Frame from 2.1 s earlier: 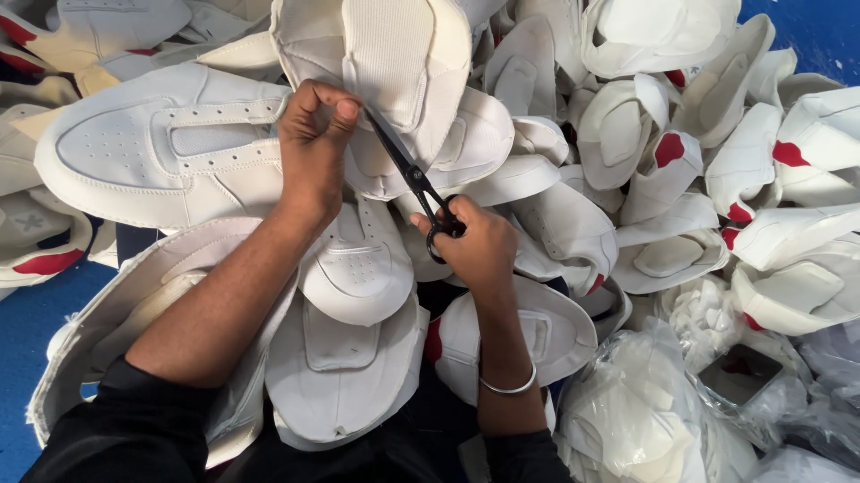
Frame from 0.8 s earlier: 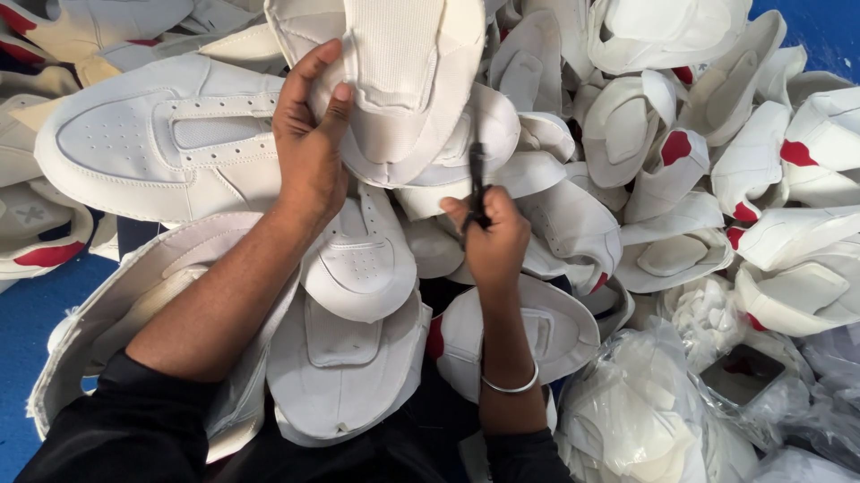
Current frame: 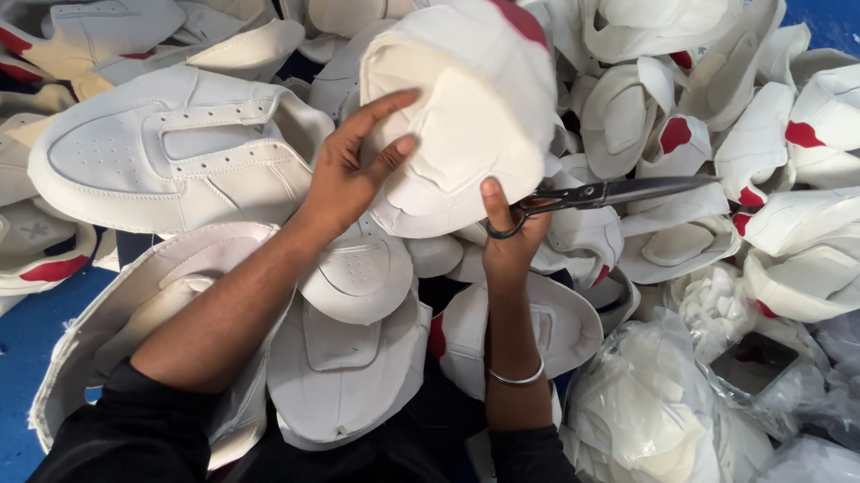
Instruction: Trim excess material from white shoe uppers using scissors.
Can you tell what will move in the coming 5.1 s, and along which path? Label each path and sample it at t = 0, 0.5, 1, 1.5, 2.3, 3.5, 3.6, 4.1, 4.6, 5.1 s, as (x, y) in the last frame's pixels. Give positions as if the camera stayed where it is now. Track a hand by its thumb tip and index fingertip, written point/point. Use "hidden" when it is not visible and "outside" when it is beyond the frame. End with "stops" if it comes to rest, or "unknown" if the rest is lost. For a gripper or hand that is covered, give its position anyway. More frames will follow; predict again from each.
black metal scissors: (589, 196) (580, 154) (561, 150) (566, 152) (575, 156) (436, 213) (445, 207) (430, 221) (538, 188) (556, 207)
white shoe upper with red heel: (457, 114) (454, 130) (445, 133) (477, 198) hidden hidden hidden hidden hidden hidden
white shoe upper with red heel: (451, 133) (451, 133) (451, 133) (451, 133) (428, 109) (418, 58) (418, 59) (309, 53) (424, 117) (472, 152)
left hand: (414, 148)/(415, 100) (397, 180)/(424, 172) (397, 128)/(412, 124) (310, 89)/(327, 81) (390, 153)/(395, 146) (355, 116)/(366, 99) (359, 116)/(366, 101) (242, 72)/(250, 54) (388, 153)/(383, 95) (433, 239)/(439, 174)
right hand: (489, 185)/(512, 165) (530, 170)/(509, 154) (494, 178)/(492, 163) (600, 228)/(592, 203) (557, 192)/(534, 205) (506, 274)/(418, 302) (480, 276)/(429, 297) (479, 292)/(406, 293) (464, 227)/(458, 204) (546, 200)/(511, 161)

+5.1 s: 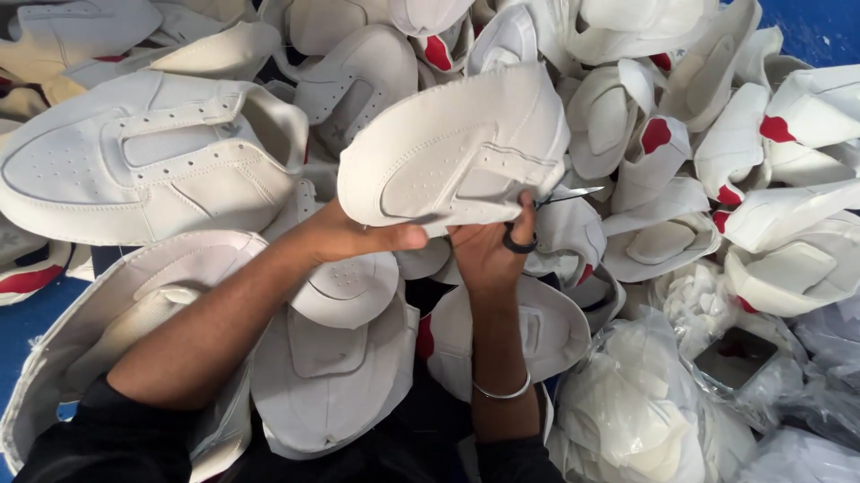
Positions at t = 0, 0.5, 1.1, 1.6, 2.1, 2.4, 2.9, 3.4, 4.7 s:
black metal scissors: (540, 204) (570, 198) (450, 179) (429, 201) (442, 196) (438, 195) (435, 202) (437, 200) (552, 190)
white shoe upper with red heel: (454, 150) (449, 161) (356, 63) (377, 72) (388, 75) (387, 76) (410, 89) (425, 95) (469, 133)
left hand: (417, 239)/(423, 173) (380, 188)/(389, 148) (337, 112)/(341, 83) (348, 125)/(352, 92) (353, 135)/(362, 103) (353, 133)/(362, 105) (366, 158)/(376, 119) (369, 162)/(381, 123) (398, 143)/(363, 83)
right hand: (531, 197)/(495, 159) (533, 191)/(517, 163) (471, 234)/(449, 233) (510, 243)/(449, 283) (520, 242)/(460, 278) (486, 254)/(450, 277) (522, 242)/(459, 282) (521, 238)/(463, 280) (486, 217)/(487, 166)

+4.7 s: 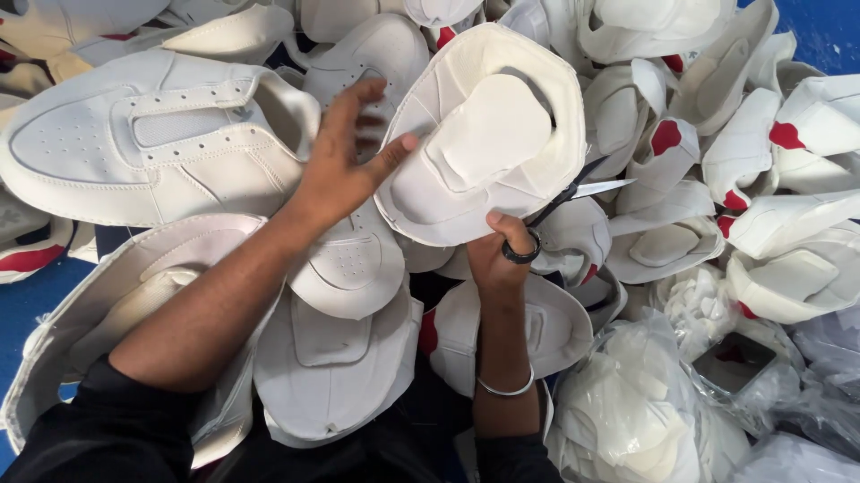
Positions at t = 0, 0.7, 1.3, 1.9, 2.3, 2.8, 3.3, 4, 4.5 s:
black metal scissors: (564, 196) (559, 199) (536, 178) (410, 205) (419, 195) (437, 192) (436, 192) (438, 192) (463, 184)
white shoe upper with red heel: (484, 134) (471, 134) (453, 121) (405, 77) (414, 78) (386, 75) (384, 76) (384, 78) (390, 80)
left hand: (415, 142)/(383, 79) (418, 164)/(423, 116) (405, 153)/(401, 148) (366, 105)/(361, 100) (367, 109)/(365, 102) (350, 92)/(348, 90) (347, 90)/(346, 83) (343, 87)/(343, 81) (349, 92)/(343, 60)
right hand: (497, 219)/(500, 168) (461, 216)/(486, 181) (511, 222)/(466, 205) (452, 263)/(422, 281) (471, 243)/(430, 274) (493, 252)/(428, 261) (502, 239)/(445, 269) (517, 237)/(449, 270) (495, 259)/(447, 257)

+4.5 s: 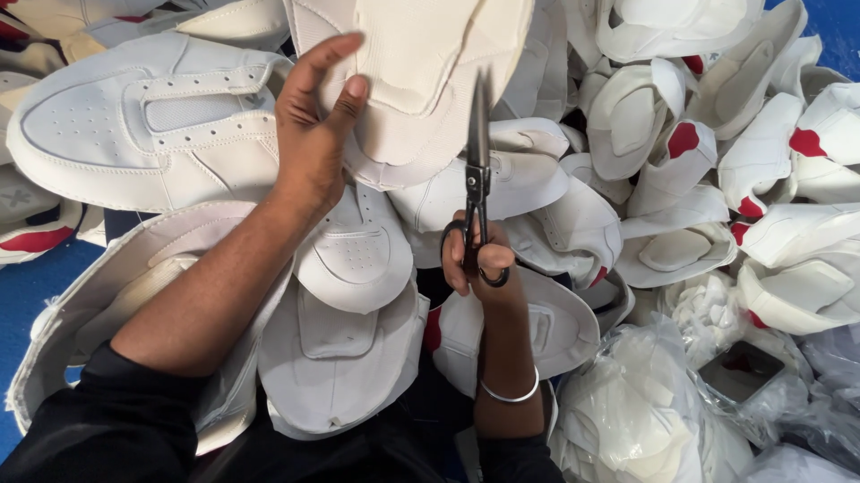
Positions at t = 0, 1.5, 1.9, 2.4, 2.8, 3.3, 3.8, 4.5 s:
black metal scissors: (477, 181) (574, 180) (581, 179) (515, 168) (716, 251) (612, 186) (614, 177) (596, 180)
white shoe upper with red heel: (406, 74) (479, 135) (473, 137) (466, 269) (846, 45) hidden hidden hidden
white shoe upper with red heel: (486, 185) (486, 185) (486, 185) (486, 185) (486, 185) (484, 183) (483, 181) (450, 139)
left hand: (365, 85)/(360, 52) (415, 166)/(420, 146) (399, 143)/(413, 91) (323, 67)/(363, 84) (358, 93)/(368, 95) (433, 197)/(431, 151) (439, 228)/(440, 157) (388, 130)/(401, 101)
right hand: (507, 258)/(458, 255) (502, 201)/(504, 171) (500, 201)/(514, 163) (544, 220)/(496, 198) (707, 263)/(722, 191) (575, 162)/(559, 190) (545, 181)/(557, 186) (555, 193)/(531, 197)

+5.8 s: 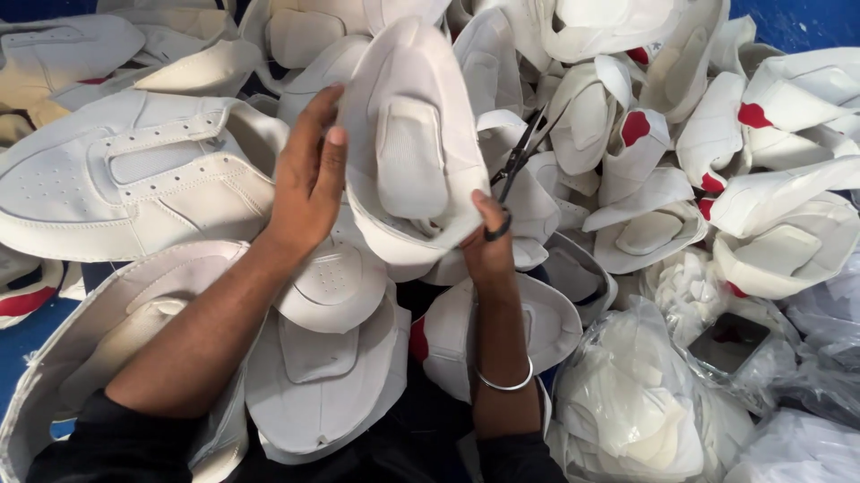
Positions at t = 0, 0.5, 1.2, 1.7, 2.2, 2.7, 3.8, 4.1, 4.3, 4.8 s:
black metal scissors: (516, 161) (543, 166) (453, 189) (447, 196) (451, 192) (452, 191) (503, 288) (445, 267) (442, 240) (470, 282)
white shoe upper with red heel: (410, 148) (421, 175) (336, 68) (326, 69) (325, 71) (287, 68) (287, 102) (325, 98) (316, 103) (318, 107)
left hand: (340, 133)/(339, 100) (365, 163)/(356, 155) (316, 117)/(291, 102) (307, 116)/(281, 96) (306, 113)/(278, 96) (287, 105)/(261, 87) (290, 103)/(274, 80) (326, 120)/(310, 104) (322, 124)/(308, 99) (325, 122)/(310, 95)
right hand: (475, 197)/(451, 187) (546, 206)/(492, 181) (509, 240)/(435, 262) (510, 238)/(447, 267) (516, 225)/(457, 263) (507, 229)/(461, 262) (497, 345)/(506, 353) (426, 312)/(433, 316) (407, 293)/(410, 290) (495, 326)/(486, 310)

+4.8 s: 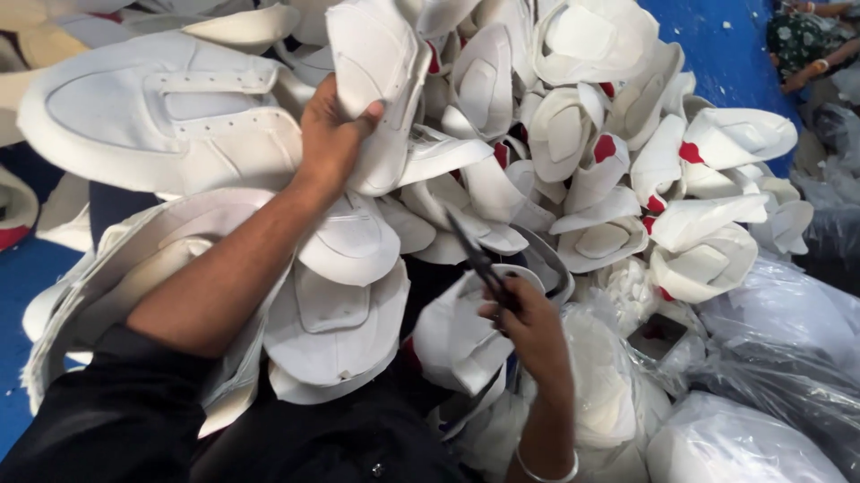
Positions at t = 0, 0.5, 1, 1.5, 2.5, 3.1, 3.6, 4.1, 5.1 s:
black metal scissors: (481, 263) (443, 267) (435, 265) (435, 265) (435, 265) (435, 265) (435, 268) (443, 264) (433, 176)
white shoe upper with red heel: (379, 91) (379, 92) (380, 93) (381, 94) (380, 90) (380, 92) (394, 100) (386, 97) (370, 79)
left hand: (382, 105)/(370, 79) (387, 110)/(376, 85) (383, 115)/(372, 89) (384, 116)/(372, 90) (384, 114)/(373, 91) (384, 116)/(374, 92) (392, 126)/(379, 98) (393, 155)/(376, 142) (391, 110)/(366, 85)
right hand: (496, 304)/(489, 291) (434, 312)/(448, 314) (533, 408)/(533, 350) unknown

